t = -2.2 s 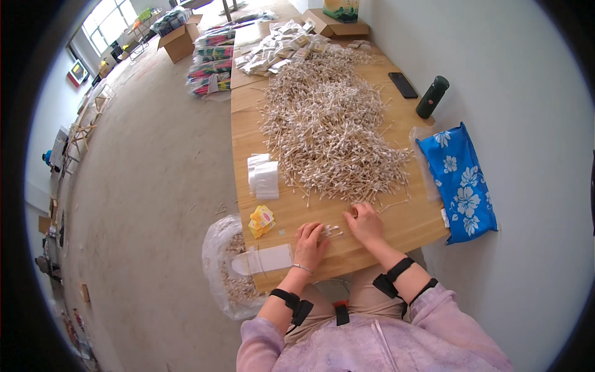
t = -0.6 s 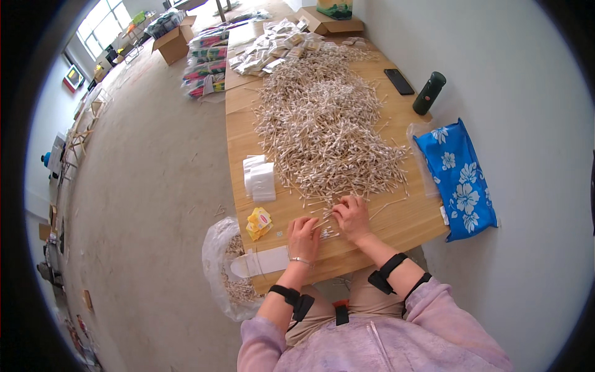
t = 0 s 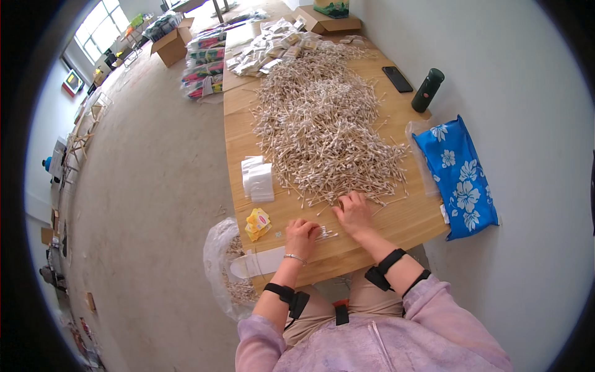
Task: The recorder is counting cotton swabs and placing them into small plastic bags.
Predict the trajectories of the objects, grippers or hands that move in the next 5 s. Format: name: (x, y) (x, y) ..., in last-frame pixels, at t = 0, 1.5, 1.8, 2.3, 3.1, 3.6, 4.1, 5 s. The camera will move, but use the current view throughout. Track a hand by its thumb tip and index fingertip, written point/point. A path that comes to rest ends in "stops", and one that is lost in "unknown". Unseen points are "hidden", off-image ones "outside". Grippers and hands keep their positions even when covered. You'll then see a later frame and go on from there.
bunch of cotton swabs: (324, 233) (321, 240) (317, 238) (315, 238) (313, 244) (315, 242) (315, 240) (312, 237)
left hand: (316, 229)/(316, 227) (305, 222)/(304, 218) (306, 231)/(307, 228) (298, 238)/(295, 224) (287, 235)/(291, 224) stops
right hand: (337, 208)/(340, 203) (337, 208)/(332, 201) (324, 220)/(320, 217) (330, 233)/(329, 217) (314, 271)/(317, 236) (314, 272)/(318, 236) (315, 263)/(322, 230) (313, 252)/(315, 224)

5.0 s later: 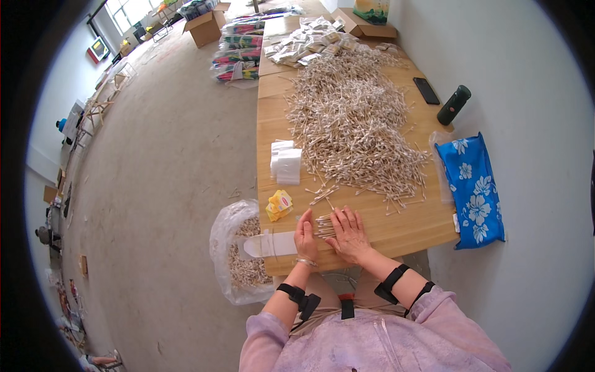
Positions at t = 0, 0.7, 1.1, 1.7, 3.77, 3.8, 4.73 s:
right hand: (327, 241)/(334, 214) (350, 222)/(349, 205) (348, 225)/(344, 208) (332, 225)/(330, 206) (331, 227)/(332, 209) (332, 227)/(333, 209) (324, 255)/(331, 222)

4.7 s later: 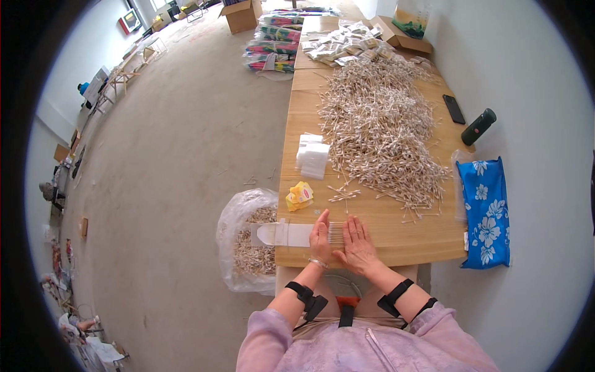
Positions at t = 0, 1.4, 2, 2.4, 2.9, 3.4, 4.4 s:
left hand: (319, 221)/(324, 211) (312, 221)/(319, 211) (313, 220)/(320, 210) (314, 225)/(317, 215) (339, 264)/(336, 241) (342, 264)/(336, 238) (344, 255)/(334, 230)
right hand: (334, 253)/(347, 222) (334, 265)/(340, 234) (334, 259)/(345, 227) (328, 255)/(342, 223) stops

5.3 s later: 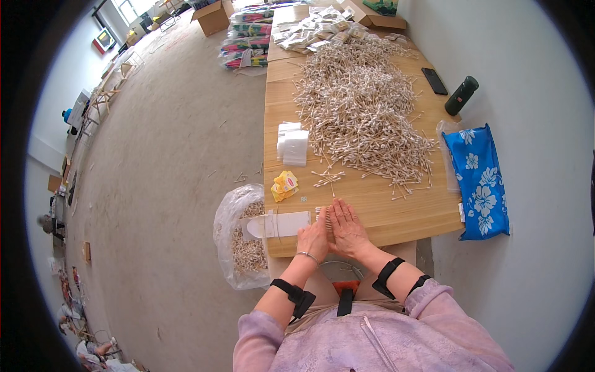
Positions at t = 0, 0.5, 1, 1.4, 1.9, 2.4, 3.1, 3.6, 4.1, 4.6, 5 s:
bunch of cotton swabs: (327, 218) (327, 219) (325, 221) (324, 222) (295, 224) (297, 225) (291, 225) (285, 225) (281, 225) (268, 228) (267, 228)
left hand: (327, 234)/(323, 209) (325, 230)/(321, 208) (317, 221)/(312, 208) (312, 217)/(310, 206) (283, 216)/(284, 206) (277, 218)/(281, 208) (268, 238)/(266, 214) (271, 239)/(270, 216) (271, 240)/(269, 216) (259, 228)/(245, 213) (262, 220)/(264, 220)
right hand: (325, 240)/(332, 206) (326, 241)/(332, 207) (322, 243)/(332, 209) (319, 242)/(330, 210) (291, 241)/(300, 212) (294, 242)/(302, 212) (289, 244)/(295, 212) (282, 245)/(288, 214) (278, 245)/(285, 215) (266, 248)/(274, 215) (264, 249)/(269, 217)

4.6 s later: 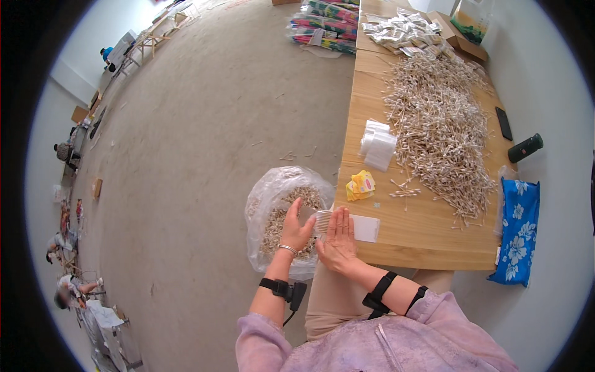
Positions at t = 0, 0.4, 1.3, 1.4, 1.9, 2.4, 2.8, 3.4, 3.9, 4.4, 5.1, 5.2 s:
small clear plastic bag: (318, 221) (320, 222) (327, 223) stops
yellow label card: (366, 182) (366, 182) (366, 182) (366, 182) (366, 182) (367, 180) (370, 180) (357, 212) (343, 223) stops
left hand: (317, 219)/(305, 199) (321, 211)/(321, 211) stops

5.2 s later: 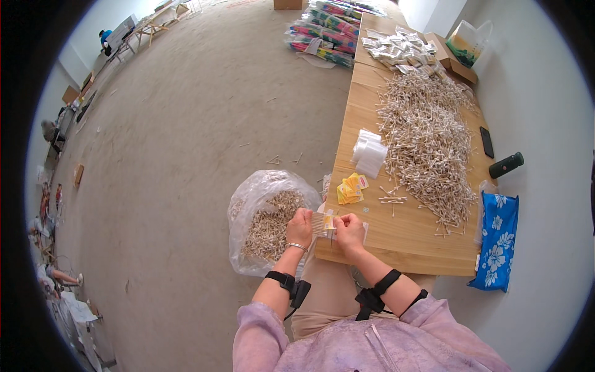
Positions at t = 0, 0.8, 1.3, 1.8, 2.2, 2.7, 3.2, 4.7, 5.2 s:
yellow label card: (329, 222) (319, 225) stops
small bunch of cotton swabs: (392, 198) (392, 198) (387, 198) (380, 221) (384, 228) (386, 233) (382, 232) (371, 224) (376, 231)
left hand: (310, 209)/(308, 214) (310, 209)/(307, 214) (305, 209)/(304, 214) (324, 214)/(322, 199) (375, 235)/(380, 217) (375, 233)/(378, 226) (374, 235)/(374, 215) (364, 224)/(363, 208) (364, 221)/(363, 208)
right hand: (334, 218)/(337, 222) (328, 224)/(330, 226) (383, 203)/(389, 195) (386, 229)/(387, 223) (386, 243)/(394, 227) (428, 229)/(440, 219) (395, 224)/(396, 210) (375, 222)/(378, 219) (384, 219)/(383, 215)

